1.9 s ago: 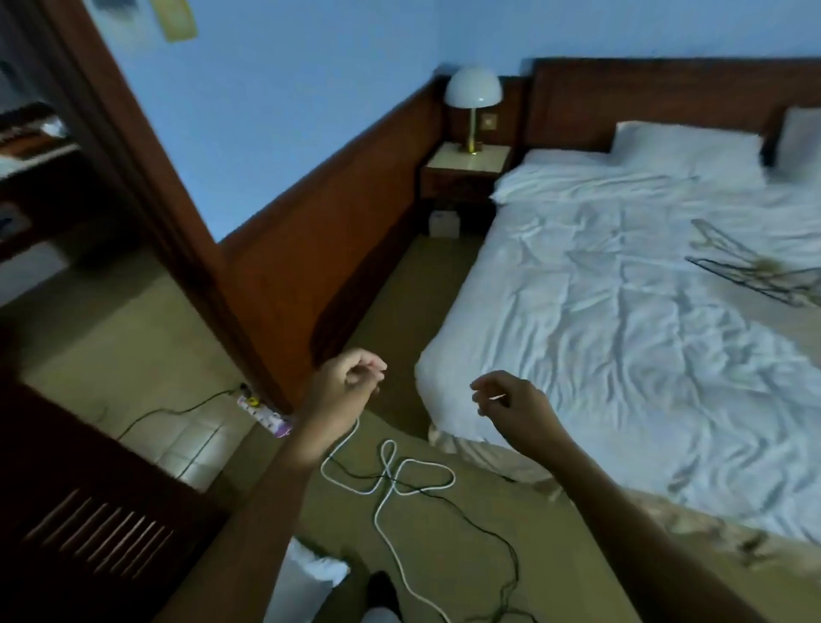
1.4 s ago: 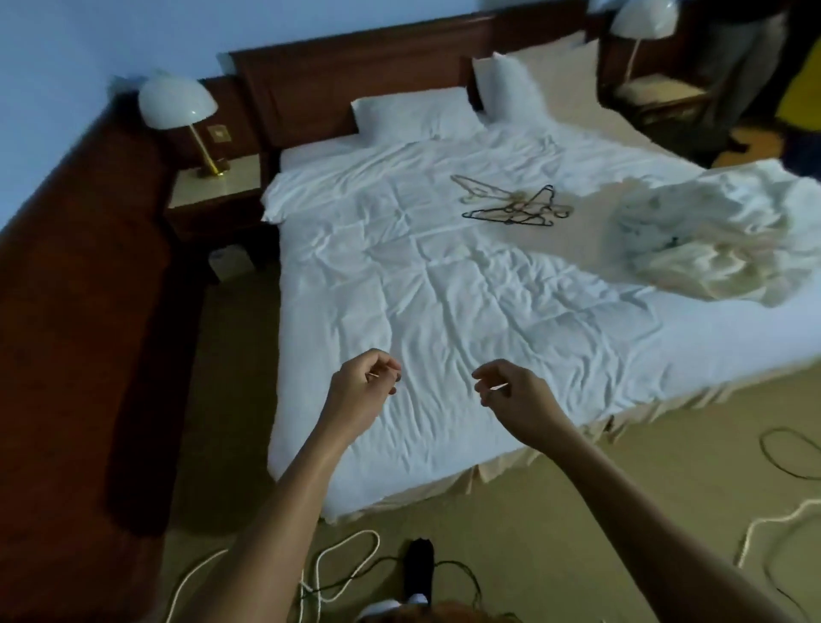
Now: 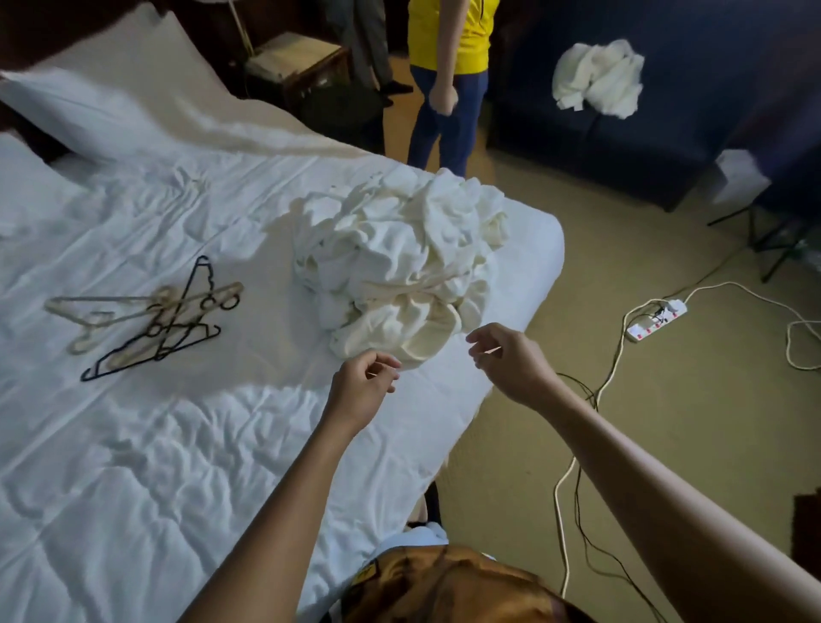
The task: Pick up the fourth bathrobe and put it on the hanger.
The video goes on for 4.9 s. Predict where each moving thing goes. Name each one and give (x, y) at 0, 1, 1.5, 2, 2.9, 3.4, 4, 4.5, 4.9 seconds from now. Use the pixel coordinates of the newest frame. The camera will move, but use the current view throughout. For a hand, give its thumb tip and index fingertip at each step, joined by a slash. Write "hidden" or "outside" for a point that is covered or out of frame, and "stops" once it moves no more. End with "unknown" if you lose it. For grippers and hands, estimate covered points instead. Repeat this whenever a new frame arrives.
white bathrobe: (391, 263) (390, 256) (352, 274) (184, 375) (231, 363) (227, 363) (207, 352) (213, 355) (201, 339)
left hand: (390, 374)/(397, 372) (374, 268)/(374, 269) (316, 217)/(331, 215) outside (77, 363)/(64, 346) (112, 273)/(98, 281) (17, 322)/(20, 298) (74, 284)/(56, 287) outside
right hand: (483, 354)/(467, 343) (424, 207)/(410, 207) (377, 190)/(356, 172) (264, 274)/(249, 257) (167, 251)/(181, 253) (144, 282)/(132, 266) (144, 222)/(141, 215) (140, 226)/(115, 227) (155, 180)/(139, 185)

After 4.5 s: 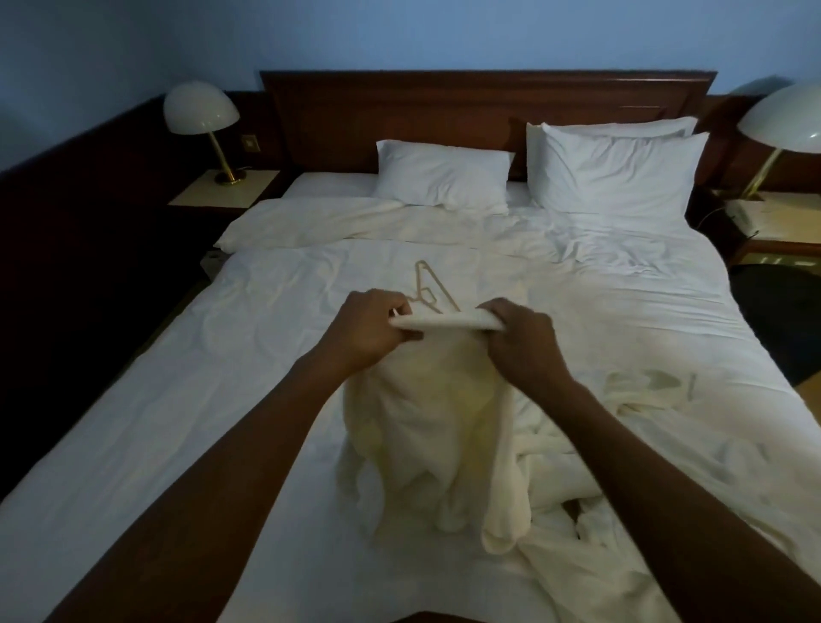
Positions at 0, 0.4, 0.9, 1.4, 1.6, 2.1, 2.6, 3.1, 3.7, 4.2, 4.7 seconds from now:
white bathrobe: (436, 424) (443, 404) (436, 357) (325, 316) (276, 321) (260, 359) (356, 316) (339, 296) (367, 447) (389, 434) (386, 422)
left hand: (418, 331)/(408, 325) (339, 327)/(347, 328) (330, 204)/(323, 216) outside/(54, 22) outside (271, 73)/(271, 57) (248, 157)/(243, 147) (247, 47)/(272, 81) (359, 408)/(373, 396) (361, 353)/(358, 363) (359, 363)/(362, 370)
right hand: (493, 334)/(480, 314) (543, 306)/(528, 301) (579, 301)/(561, 287) (502, 228)/(492, 212) (449, 158)/(431, 151) (250, 139)/(296, 127) (506, 74)/(482, 93) (418, 134)/(429, 117) (384, 355)/(401, 366) (450, 383)/(447, 378) (441, 377)/(460, 358)

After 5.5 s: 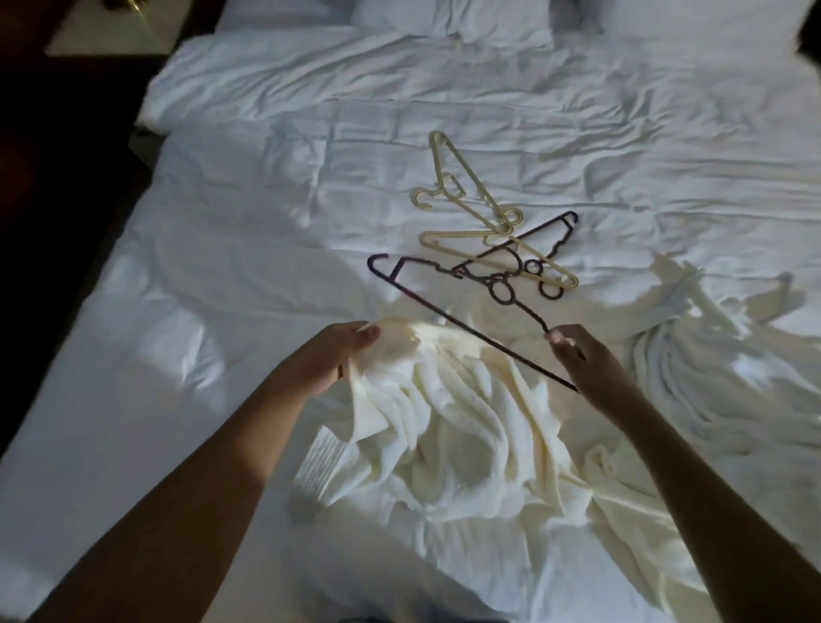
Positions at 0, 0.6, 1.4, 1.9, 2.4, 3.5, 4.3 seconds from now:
white bathrobe: (443, 430) (448, 439) (455, 452) (463, 466) (450, 472) (450, 462) (456, 448)
dark brown plastic hanger: (481, 308) (443, 421) (433, 418) (449, 406) (482, 402) (518, 372) (460, 354)
left hand: (378, 329)/(387, 337) (369, 302)/(394, 305) (407, 343)/(430, 334) (458, 303)/(457, 317) (437, 368)/(431, 355) (353, 325)/(358, 324) (397, 315)/(382, 324)
right hand: (547, 339)/(549, 342) (514, 402)/(519, 415) (502, 392)/(505, 400) (493, 363)/(503, 339) (485, 346)/(484, 330) (543, 304)/(546, 304) (529, 360)/(560, 352)

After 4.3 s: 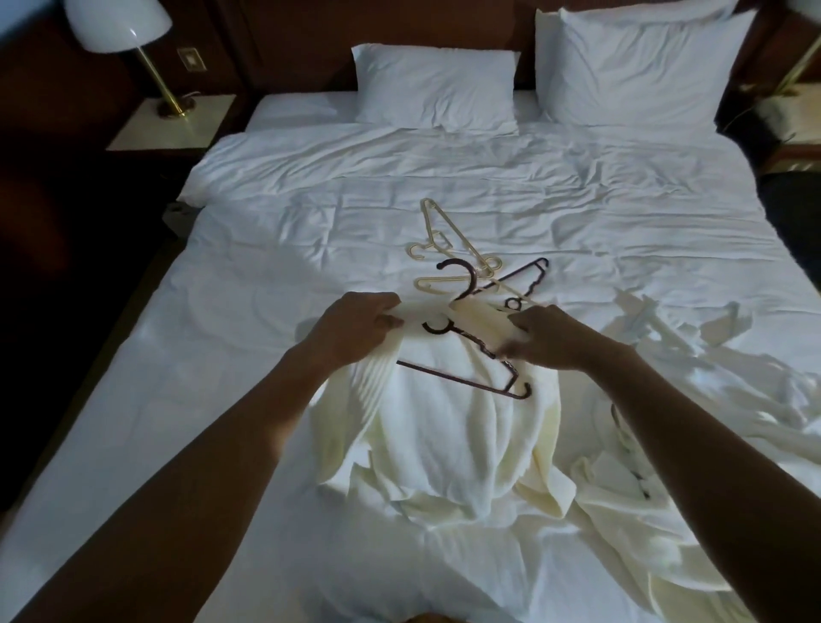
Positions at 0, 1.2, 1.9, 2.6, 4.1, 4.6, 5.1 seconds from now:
white bathrobe: (443, 424) (449, 429) (446, 433) (429, 428) outside hidden hidden
dark brown plastic hanger: (443, 349) (455, 350) (471, 352) (432, 318) hidden hidden hidden
left hand: (393, 320)/(382, 324) (384, 344)/(404, 332) (383, 333)/(375, 343) (346, 332)/(340, 316) unknown
right hand: (497, 354)/(520, 347) (481, 338)/(491, 344) (510, 268)/(501, 297) (456, 217)/(442, 244) unknown

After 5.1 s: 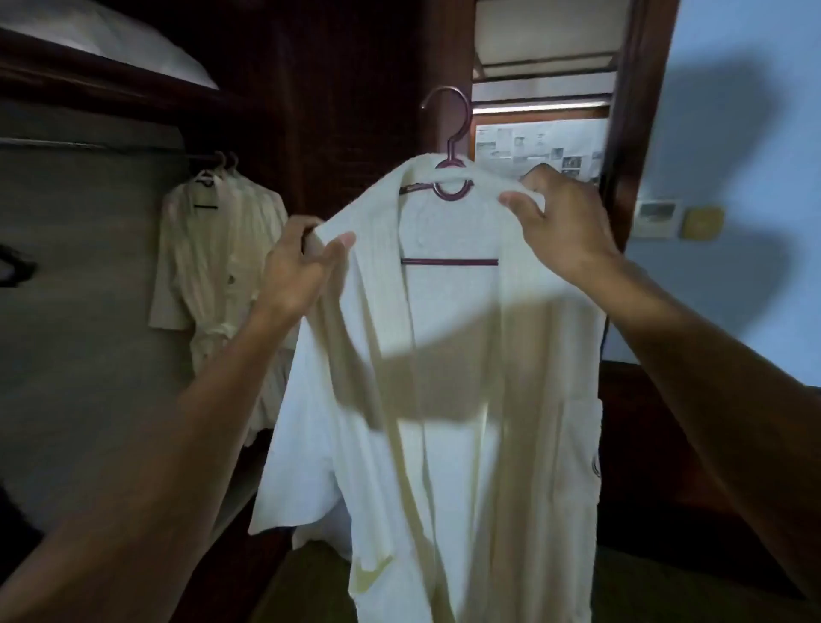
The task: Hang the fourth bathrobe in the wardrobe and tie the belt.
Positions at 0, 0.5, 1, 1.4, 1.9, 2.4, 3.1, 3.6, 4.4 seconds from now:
white bathrobe: (443, 398) (336, 334) (290, 312) (245, 285) (212, 261) (213, 254) (211, 249) (205, 243) (202, 240)
dark brown plastic hanger: (450, 216) (349, 219) (274, 217) (229, 203) (200, 190) (196, 183) (192, 188) stops
left hand: (350, 229)/(329, 232) (246, 272)/(228, 277) (204, 248)/(187, 245) (154, 220)/(154, 231) (133, 200)/(128, 204) (138, 193)/(136, 196) (173, 180)/(173, 176) (164, 171)/(168, 172) (171, 187)/(170, 184)
right hand: (507, 189)/(521, 189) (380, 208)/(392, 216) (303, 208)/(308, 212) (252, 194)/(253, 189) (220, 181)/(215, 176) (214, 175)/(209, 171) (209, 164)/(204, 156) (195, 174)/(201, 174) (201, 182)/(201, 175)

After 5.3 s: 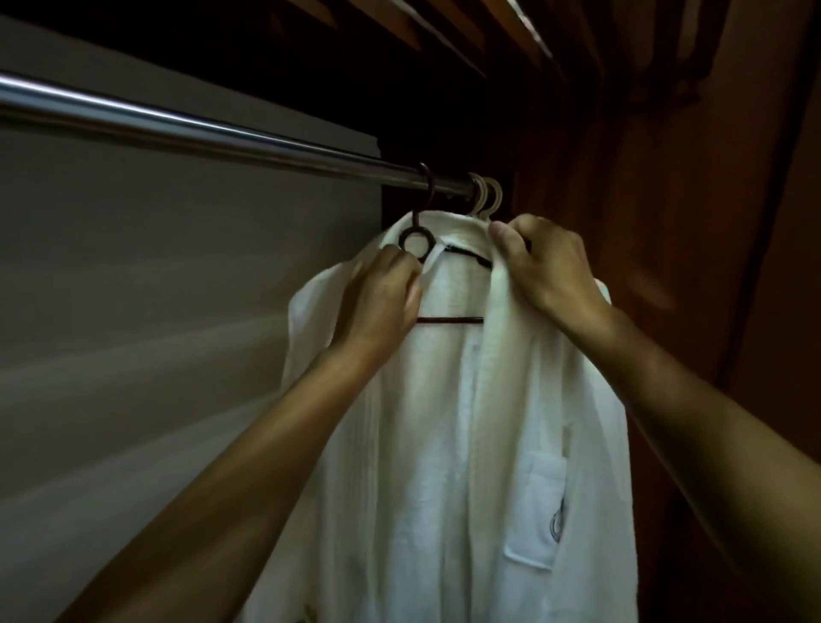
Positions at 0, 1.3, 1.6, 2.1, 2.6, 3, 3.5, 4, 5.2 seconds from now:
white bathrobe: (443, 430) (438, 434) (434, 437) (432, 440) (425, 439) (432, 437) (443, 434) (438, 430) (425, 453)
left hand: (412, 280)/(411, 280) (406, 273)/(400, 250) (391, 271)/(395, 252) (345, 383)/(335, 352) (391, 310)/(405, 307) (460, 309)/(437, 303) (397, 255)/(371, 236) (340, 244)/(337, 239) (376, 394)/(380, 387)
right hand: (499, 223)/(502, 246) (511, 239)/(505, 227) (496, 262)/(483, 255) (502, 299)/(521, 272) (456, 243)/(464, 257) (436, 207)/(440, 234) (421, 238)/(421, 230) (418, 237)/(420, 232) (449, 394)/(442, 400)

